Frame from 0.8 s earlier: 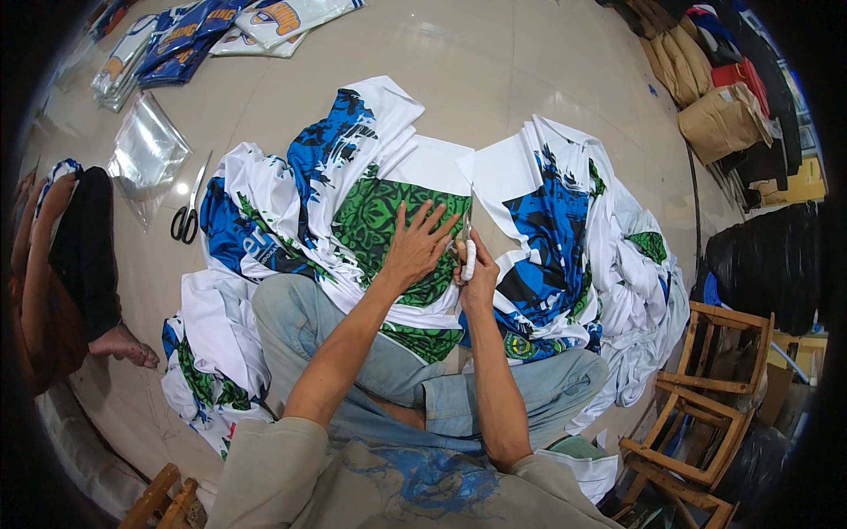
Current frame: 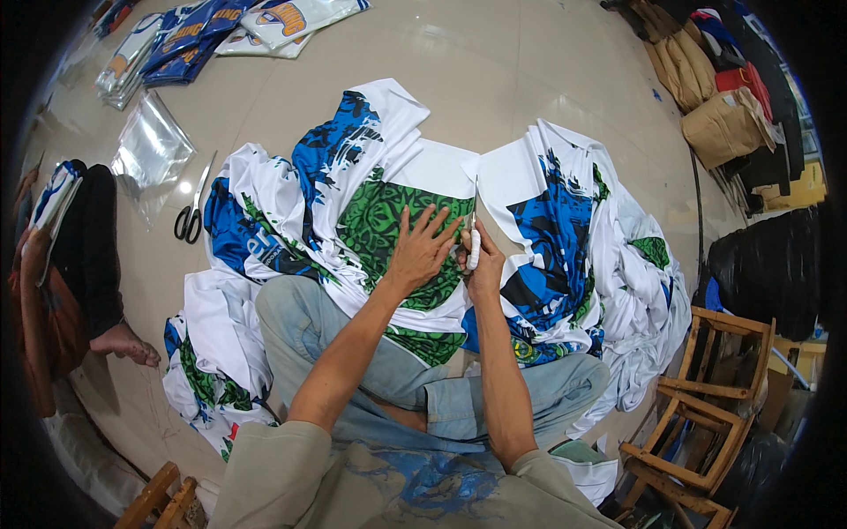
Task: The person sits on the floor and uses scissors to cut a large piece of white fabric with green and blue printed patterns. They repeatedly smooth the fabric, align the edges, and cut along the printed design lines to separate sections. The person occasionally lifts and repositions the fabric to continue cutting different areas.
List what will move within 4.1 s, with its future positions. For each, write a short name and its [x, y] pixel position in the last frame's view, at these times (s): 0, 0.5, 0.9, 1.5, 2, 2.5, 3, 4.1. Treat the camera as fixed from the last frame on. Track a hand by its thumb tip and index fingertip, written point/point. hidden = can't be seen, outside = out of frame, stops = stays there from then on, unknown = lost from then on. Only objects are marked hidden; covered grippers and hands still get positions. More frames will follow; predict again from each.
white-handled scissors: [474, 235] [471, 232] [473, 246] [524, 317] [531, 312] [541, 314] [539, 320] [557, 336]
white fabric piece with green and blue print: [360, 227] [360, 229] [364, 231] [355, 225] [354, 230] [113, 354] [253, 409] [253, 409]
left hand: [450, 243]/[459, 217] [448, 249]/[452, 222] [440, 201]/[430, 170] [376, 221]/[325, 181] [319, 219]/[311, 207] unknown
right hand: [464, 234]/[475, 219] [462, 233]/[472, 218] [466, 252]/[475, 234] [511, 327]/[522, 305] [527, 328]/[533, 304] [545, 330]/[548, 307] [546, 331]/[542, 310] [545, 360]/[561, 341]

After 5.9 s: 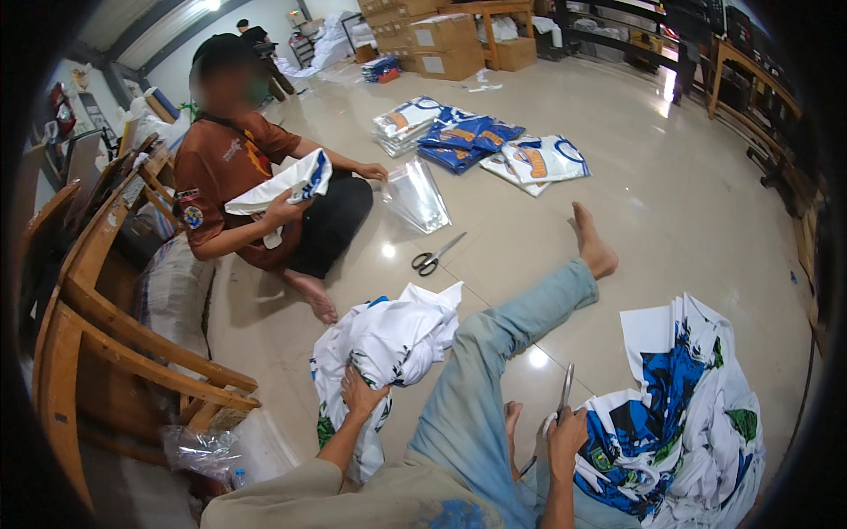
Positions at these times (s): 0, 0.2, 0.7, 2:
white fabric piece with green and blue print: [384, 350] [383, 346] [432, 342] [419, 338]
left hand: [392, 393]/[351, 364] [376, 379]/[355, 356] [428, 384]/[417, 372] [466, 329]/[468, 311]
right hand: [556, 424]/[569, 411] [542, 428]/[553, 411] [542, 388]/[551, 371] [484, 317]/[484, 313]

